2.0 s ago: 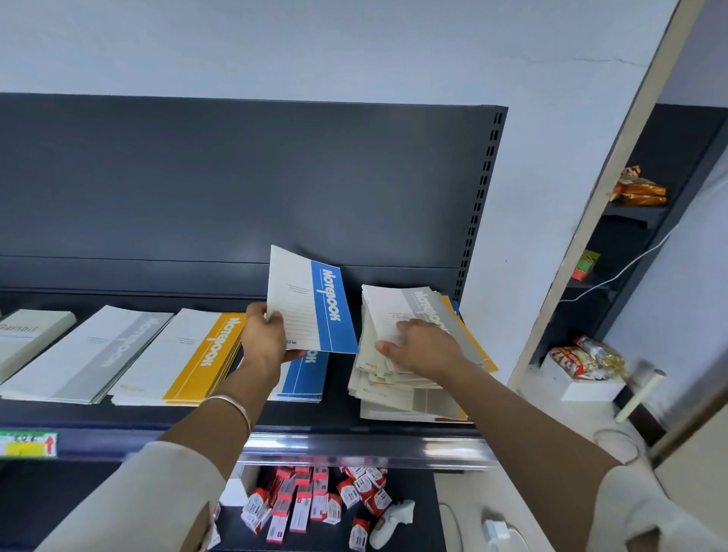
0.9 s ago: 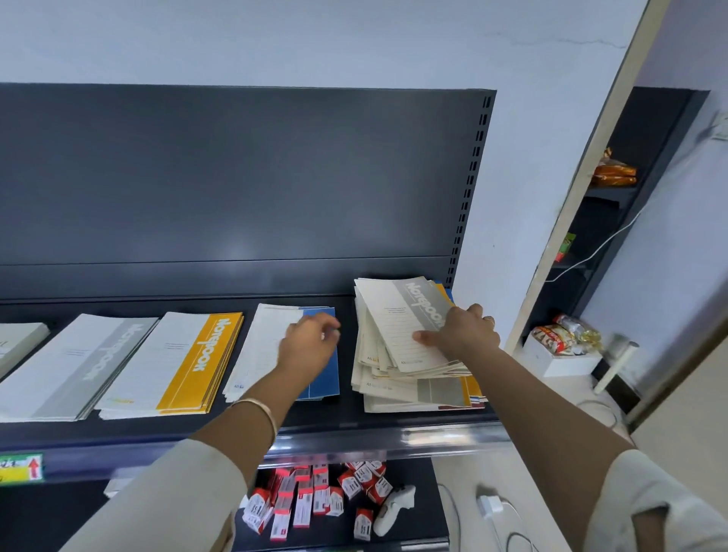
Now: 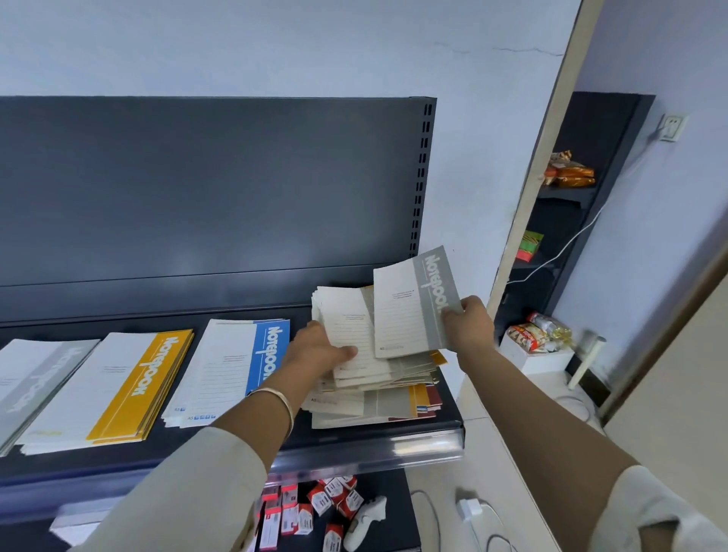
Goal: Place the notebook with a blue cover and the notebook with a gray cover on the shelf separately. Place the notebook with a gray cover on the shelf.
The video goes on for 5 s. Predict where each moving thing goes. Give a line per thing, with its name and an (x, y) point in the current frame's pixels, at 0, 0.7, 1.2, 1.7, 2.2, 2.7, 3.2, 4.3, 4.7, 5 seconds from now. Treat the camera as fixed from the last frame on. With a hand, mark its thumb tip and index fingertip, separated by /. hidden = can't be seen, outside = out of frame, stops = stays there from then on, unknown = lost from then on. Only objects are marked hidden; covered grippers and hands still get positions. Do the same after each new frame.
gray-striped notebook: (414, 304) (338, 279) (100, 323) (44, 345) outside outside outside (15, 387) stops
gray-striped notebook: (350, 330) (274, 309) outside outside outside hidden hidden hidden hidden hidden
left hand: (353, 347)/(325, 335) (236, 315)/(236, 313) outside outside outside outside outside (305, 349)/(312, 337) (339, 336)/(318, 312) (332, 333)/(320, 336)
right hand: (449, 307)/(453, 307) (376, 284)/(372, 285) (160, 320)/(155, 320) (101, 344)/(100, 337) (59, 355)/(52, 350) (22, 394)/(46, 381) (7, 413)/(31, 398) (368, 359)/(371, 334) (384, 348)/(383, 328) (380, 336)/(378, 321)

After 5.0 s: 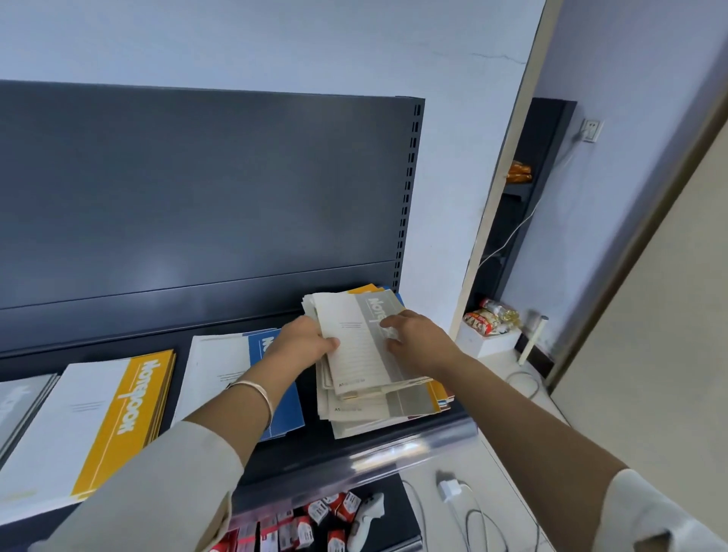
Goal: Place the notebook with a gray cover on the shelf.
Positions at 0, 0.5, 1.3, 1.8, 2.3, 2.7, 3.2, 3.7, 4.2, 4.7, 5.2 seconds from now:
gray-striped notebook: (364, 338) (363, 336) (394, 284) (395, 286) (365, 279) (224, 302) (35, 376) (5, 396) outside outside outside
gray-striped notebook: hidden hidden (362, 344) (347, 327) (296, 308) (121, 361) outside outside outside hidden hidden
left hand: (338, 338)/(325, 343) (351, 335)/(321, 328) (347, 311)/(327, 319) (328, 340)/(319, 343) (259, 336)/(260, 331) (77, 397)/(80, 388) outside outside outside outside outside
right hand: (389, 337)/(381, 321) (389, 342)/(384, 318) (448, 285)/(439, 282) (448, 287)/(441, 283) (416, 293)/(407, 291) (282, 302)/(272, 305) (73, 372)/(65, 372) (33, 390)/(25, 388) (1, 404)/outside outside outside

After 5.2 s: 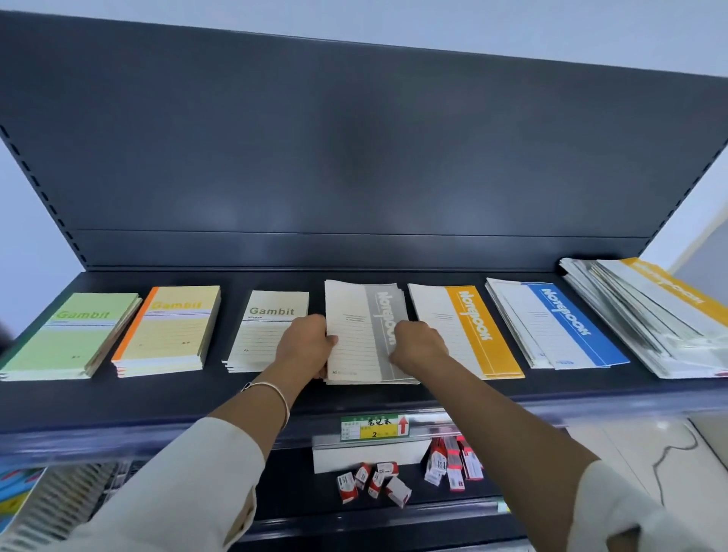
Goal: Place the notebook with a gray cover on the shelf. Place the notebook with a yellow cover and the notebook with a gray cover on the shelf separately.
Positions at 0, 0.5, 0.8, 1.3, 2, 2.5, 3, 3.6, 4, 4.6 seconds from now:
gray-striped notebook: (366, 331) (366, 333) (352, 324) stops
yellow-striped notebook: (665, 296) (665, 296) (665, 296) (665, 296) (687, 294) (715, 263) (720, 264) (677, 300) (677, 286) (540, 280)
yellow-striped notebook: hidden hidden hidden hidden hidden (702, 310) (692, 310) (681, 321) (657, 292) (481, 324)
left hand: (332, 333)/(327, 340) (331, 327)/(321, 328) (390, 300)/(380, 289) (617, 303)/(598, 287) (672, 305)/(660, 303) (723, 330)/(671, 285) (651, 320)/(649, 313) (670, 306)/(660, 308) (648, 297)/(643, 290) (449, 328)/(445, 320)
right hand: (399, 349)/(400, 338) (404, 338)/(402, 321) (471, 312)/(467, 292) (701, 309)/(684, 291) outside/(727, 328) outside outside outside outside/(727, 297) (596, 302)/(586, 289)

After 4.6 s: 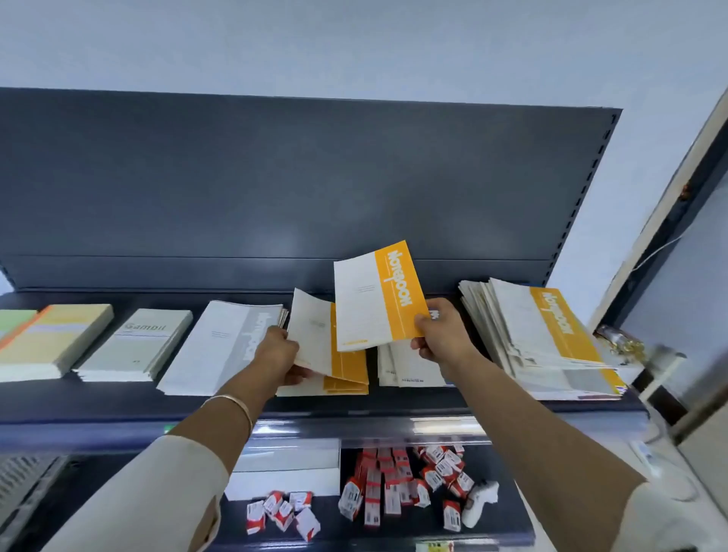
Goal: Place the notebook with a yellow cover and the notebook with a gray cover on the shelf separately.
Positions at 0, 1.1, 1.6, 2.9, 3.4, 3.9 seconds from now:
yellow-striped notebook: (379, 297) (323, 349) stops
yellow-striped notebook: (546, 324) (546, 324) (546, 324) (555, 338) (574, 338) (617, 323)
left hand: (291, 342)/(291, 335) (293, 363)/(284, 357) (299, 337)/(289, 322) (524, 329)/(505, 308) (525, 332)/(505, 311) (521, 339)/(500, 320)
right hand: (423, 317)/(417, 305) (342, 363)/(348, 357) (364, 334)/(367, 320) (574, 341)/(562, 339) (619, 336)/(622, 337) (665, 325)/(664, 325)

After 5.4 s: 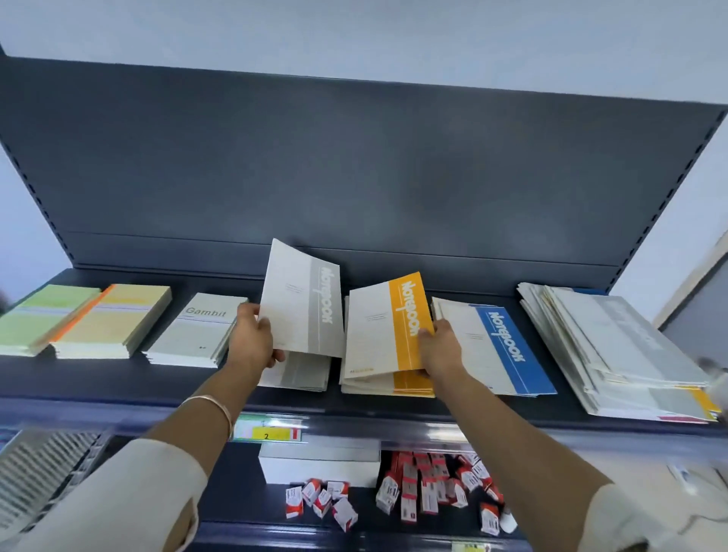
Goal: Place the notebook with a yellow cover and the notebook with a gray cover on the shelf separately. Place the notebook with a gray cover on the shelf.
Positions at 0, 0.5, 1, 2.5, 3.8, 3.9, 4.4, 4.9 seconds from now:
yellow-striped notebook: (389, 327) (377, 345) (384, 349) stops
gray-striped notebook: (303, 300) (291, 325) (291, 335) (300, 344) stops
gray-striped notebook: (626, 336) (626, 336) (626, 336) (626, 336) (618, 311) (614, 312) (617, 292) (483, 281)
gray-striped notebook: hidden hidden hidden hidden (609, 342) (609, 342) (637, 312) (531, 287)
left hand: (256, 319)/(264, 308) (244, 331)/(246, 324) (244, 337)/(243, 333) (554, 341)/(539, 325) (571, 316)/(563, 312) (569, 318)/(559, 313) (571, 302)/(570, 302) (446, 306)/(442, 290)
right hand: (425, 325)/(426, 324) (408, 357)/(416, 345) (398, 349)/(405, 332) (653, 354)/(638, 334) (655, 364)/(663, 356) (660, 365)/(666, 356) (718, 332)/(715, 329) (604, 307)/(598, 301)

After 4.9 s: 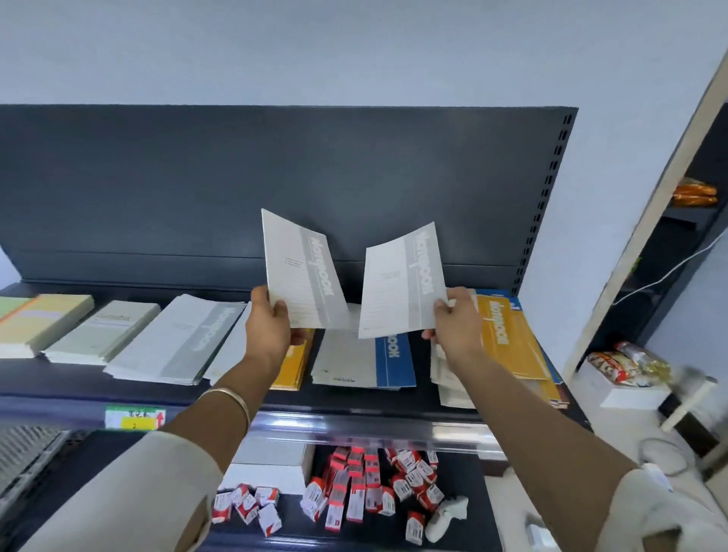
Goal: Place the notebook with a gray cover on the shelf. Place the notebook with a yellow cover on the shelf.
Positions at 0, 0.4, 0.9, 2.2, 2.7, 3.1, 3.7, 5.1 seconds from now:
gray-striped notebook: (304, 274) (165, 315) (143, 329) hidden hidden hidden hidden hidden
gray-striped notebook: (402, 285) (280, 291) (219, 309) (174, 335) stops
yellow-striped notebook: (498, 336) (498, 336) (498, 336) (498, 336) (465, 328) (466, 332) (473, 293) (331, 315)
yellow-striped notebook: hidden hidden hidden hidden hidden hidden (486, 357) (399, 293)
left hand: (278, 299)/(280, 285) (125, 320)/(137, 309) (129, 336)/(126, 332) (270, 309)/(277, 302) (431, 346)/(428, 336) (435, 334)/(425, 336) (438, 297)/(442, 294) (303, 333)/(304, 327)
right hand: (442, 298)/(440, 293) (297, 302)/(298, 302) (229, 314)/(229, 311) (331, 316)/(337, 306) (498, 352)/(492, 334) (507, 365)/(501, 363) (506, 313)/(516, 307) (440, 309)/(432, 303)

